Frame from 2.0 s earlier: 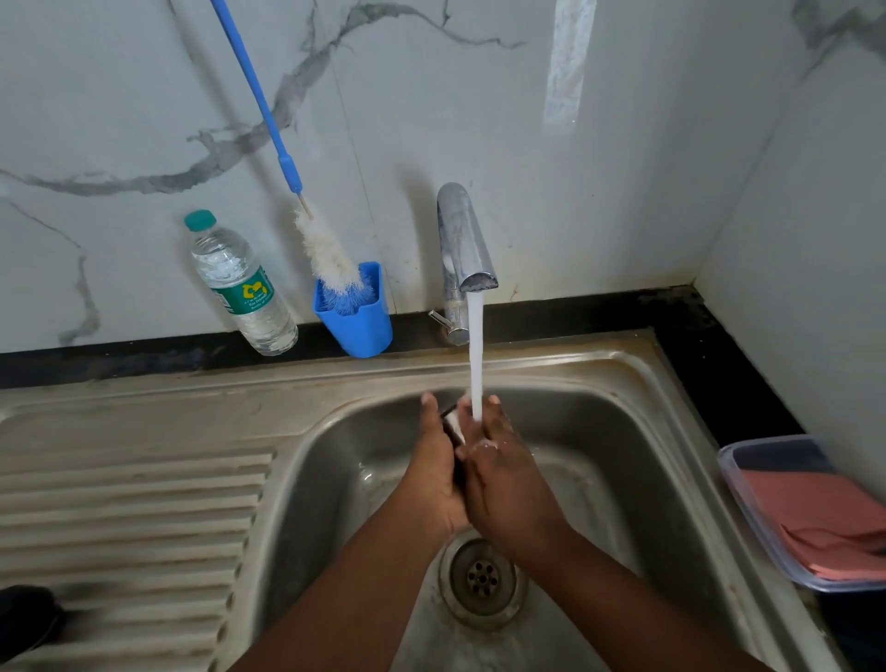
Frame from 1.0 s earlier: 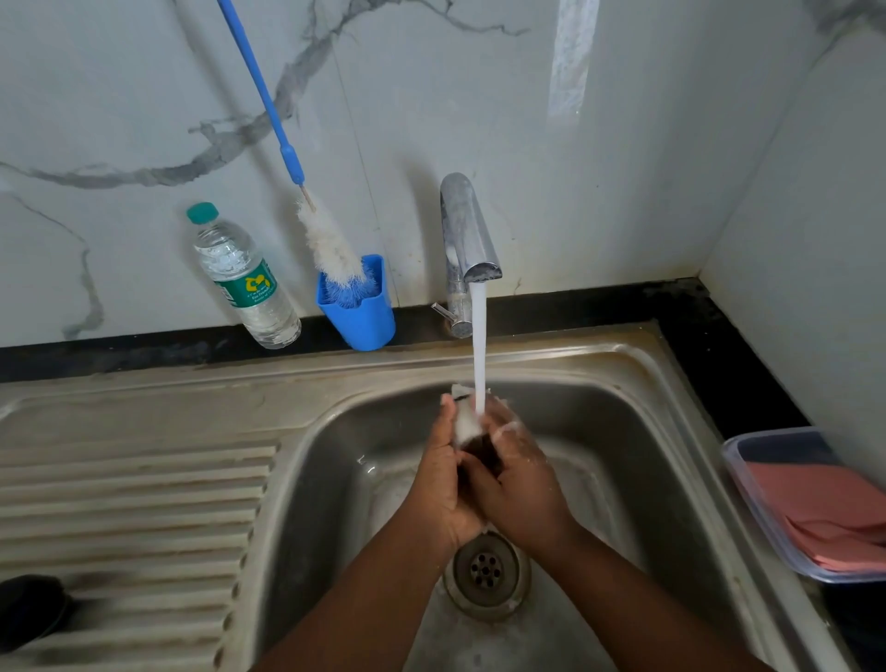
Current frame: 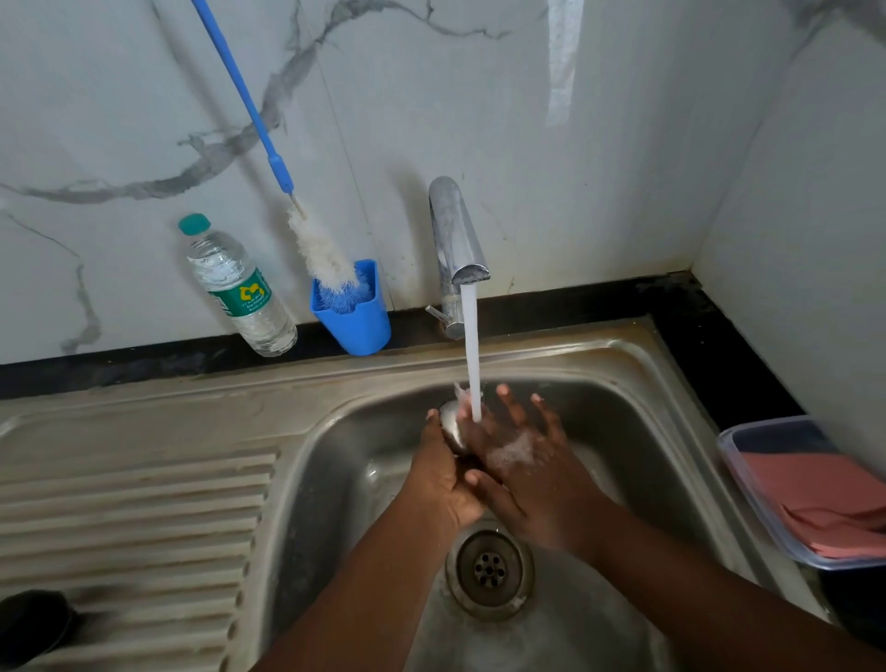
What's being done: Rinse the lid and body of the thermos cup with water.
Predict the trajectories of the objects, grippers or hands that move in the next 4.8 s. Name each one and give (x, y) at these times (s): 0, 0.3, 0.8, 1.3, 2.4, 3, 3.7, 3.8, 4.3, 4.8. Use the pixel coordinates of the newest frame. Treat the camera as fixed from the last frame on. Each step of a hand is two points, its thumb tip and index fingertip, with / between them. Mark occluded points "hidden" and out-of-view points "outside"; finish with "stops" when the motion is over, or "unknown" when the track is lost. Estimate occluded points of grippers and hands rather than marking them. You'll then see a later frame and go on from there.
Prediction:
small steel cup lid: (458, 427) (477, 435) (480, 419) (490, 437) (476, 455) (442, 509) (194, 583) (143, 606) (115, 607) (117, 609)
black thermos stopper: (33, 626) (33, 626) (33, 626) (33, 626) (33, 626) (33, 626) (39, 613) (46, 611) (79, 593) (51, 562)
left hand: (441, 404)/(502, 418) (464, 399)/(496, 430) (503, 454)/(485, 396) (522, 465)/(480, 403) (485, 450)/(460, 435) (478, 563)/(415, 461) (70, 666)/outside (63, 668)/outside (57, 650)/outside (24, 597)/outside
right hand: (472, 469)/(459, 417) (502, 481)/(480, 452) (490, 454)/(471, 412) (515, 421)/(456, 447) (484, 435)/(451, 475) (426, 578)/(428, 483) (177, 658)/(176, 533) outside/(122, 552) (88, 655)/(109, 550) (117, 651)/(174, 505)

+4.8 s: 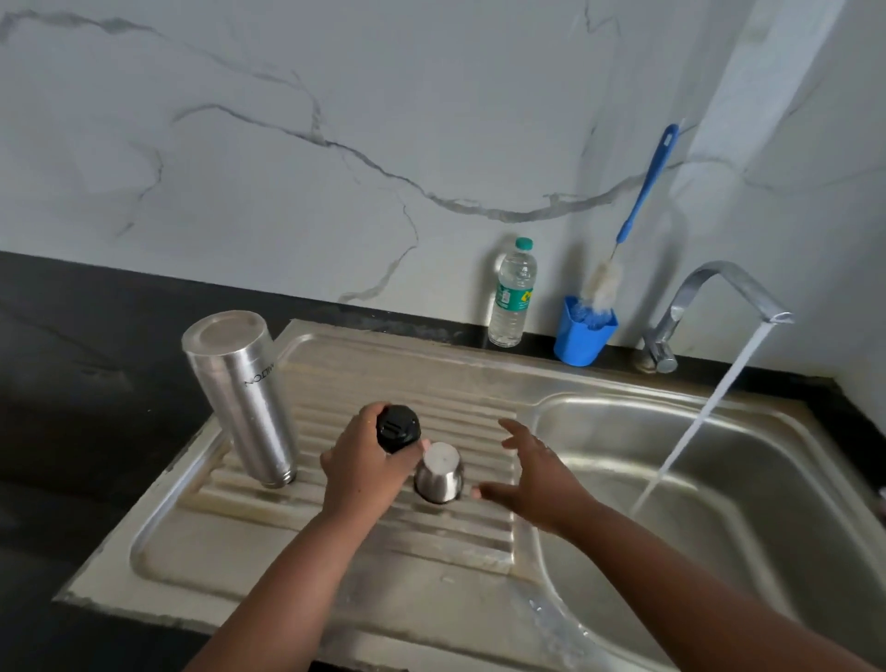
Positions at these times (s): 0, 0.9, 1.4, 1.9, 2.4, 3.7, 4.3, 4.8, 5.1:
black thermos stopper: (397, 428) (689, 429) (674, 435) (679, 440) (667, 447) (674, 441) (664, 442) (675, 438) (675, 452)
left hand: (426, 435)/(394, 406) (714, 415)/(705, 426) (676, 411)/(695, 421) (679, 422)/(703, 433) (673, 436)/(686, 441) (670, 412)/(693, 432) (663, 429)/(695, 441) (683, 404)/(704, 431) (680, 425)/(698, 429)
right hand: (470, 491)/(498, 414) (740, 452)/(728, 419) (719, 457)/(704, 414) (722, 451)/(706, 412) (730, 446)/(694, 427) (702, 445)/(705, 417) (700, 450)/(694, 416) (723, 440)/(709, 415) (691, 455)/(696, 421)

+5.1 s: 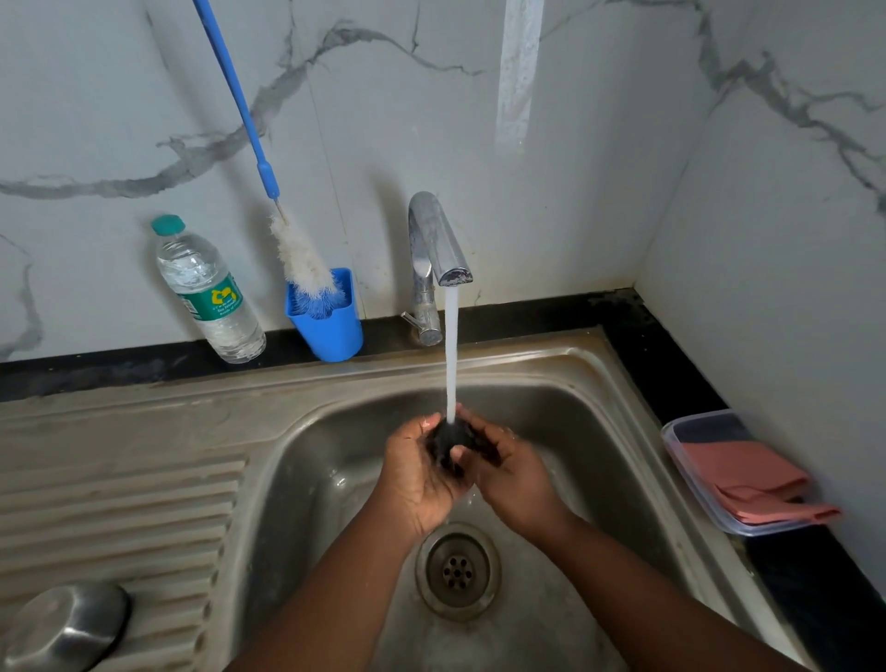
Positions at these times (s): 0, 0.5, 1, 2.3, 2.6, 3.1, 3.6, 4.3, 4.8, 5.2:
black thermos stopper: (454, 445) (443, 437) (469, 455) (479, 454) (495, 455) (476, 465) (455, 503) (51, 530) outside outside
left hand: (440, 418)/(467, 414) (434, 412)/(470, 414) (466, 429)/(474, 433) (466, 454)/(481, 450) (475, 459)/(470, 438) (432, 486)/(428, 458) (411, 551)/(391, 472) (102, 630)/(85, 540) outside outside
right hand: (457, 454)/(457, 409) (438, 463)/(445, 405) (477, 441)/(458, 431) (455, 484)/(496, 399) (466, 488)/(484, 450) (490, 480)/(470, 427) (452, 540)/(447, 473) outside/(34, 490) outside outside

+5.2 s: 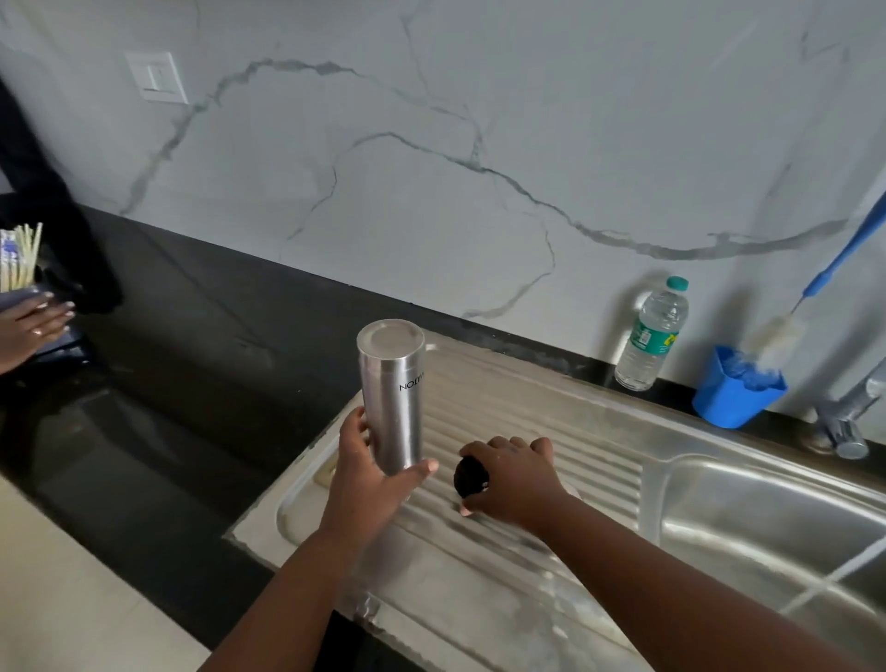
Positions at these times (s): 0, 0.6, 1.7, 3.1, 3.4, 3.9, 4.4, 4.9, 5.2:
steel thermos body: (393, 399) (440, 320) outside outside outside outside outside outside (876, 621)
left hand: (437, 468)/(371, 405) (501, 386)/(457, 343) outside outside outside outside outside outside outside/(885, 548)
right hand: (460, 502)/(462, 447) (522, 456)/(544, 386) outside outside outside outside outside outside outside/(882, 499)

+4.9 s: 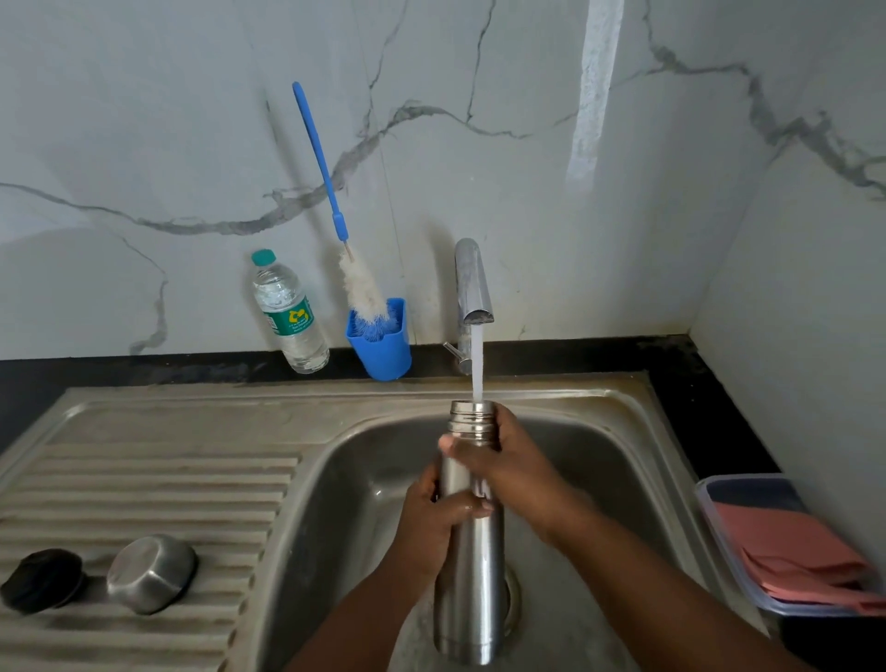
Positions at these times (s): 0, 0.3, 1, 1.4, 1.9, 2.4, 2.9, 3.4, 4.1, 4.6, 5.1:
steel thermos body: (471, 535) (463, 535) (492, 524) (481, 554) (463, 557) (480, 548) (465, 521) (488, 554) (437, 441) (445, 444) (468, 469)
left hand: (498, 511)/(485, 470) (489, 498)/(467, 460) (510, 490)/(477, 454) (485, 484)/(500, 471) (476, 462)/(507, 478) (513, 507)/(469, 474) (462, 463)/(486, 470) (479, 478)/(520, 497) (421, 401)/(445, 415) (441, 413)/(473, 410) (439, 405)/(483, 404)
right hand: (441, 441)/(453, 415) (419, 452)/(446, 419) (445, 413)/(456, 402) (438, 441)/(450, 421) (458, 428)/(447, 441) (452, 419)/(467, 416) (451, 485)/(482, 423) (480, 451)/(517, 400) (439, 490)/(464, 424) (437, 468)/(462, 399) (447, 431)/(493, 373)

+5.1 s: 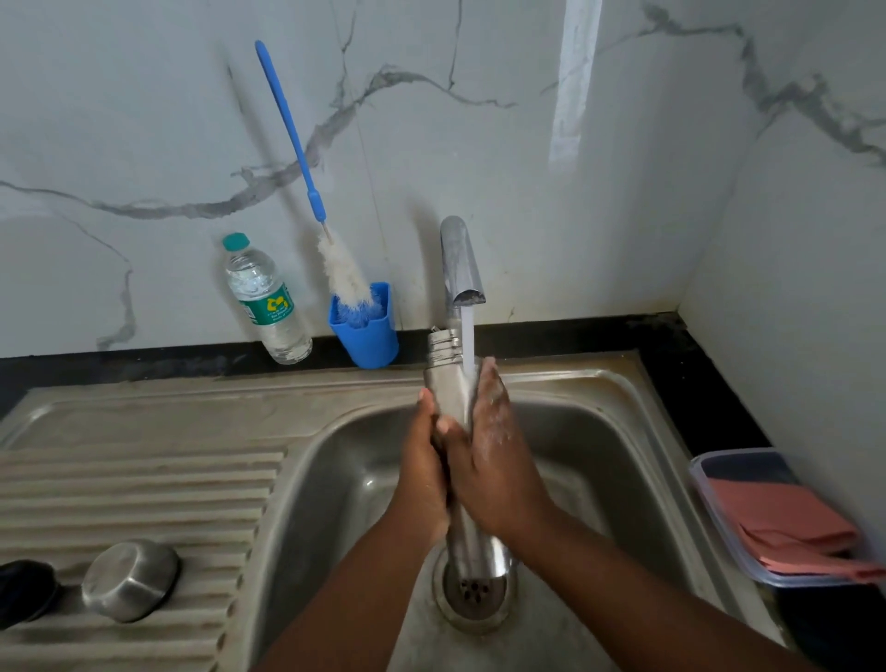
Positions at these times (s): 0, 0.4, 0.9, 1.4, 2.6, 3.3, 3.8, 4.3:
steel thermos body: (462, 456) (468, 471) (448, 462) (443, 458) (462, 460) (526, 475) (464, 433) (455, 429)
left hand: (430, 391)/(475, 389) (446, 393)/(479, 394) (418, 394)/(461, 407) (418, 397)/(445, 414) (452, 399)/(450, 392) (446, 434)/(504, 468) (438, 444)/(455, 461) (487, 429)/(460, 393)
right hand: (440, 418)/(485, 356) (443, 403)/(474, 344) (421, 496)/(455, 396) (427, 527)/(448, 440) (434, 503)/(455, 415) (560, 526)/(591, 442) (426, 427)/(481, 317) (421, 454)/(465, 367)

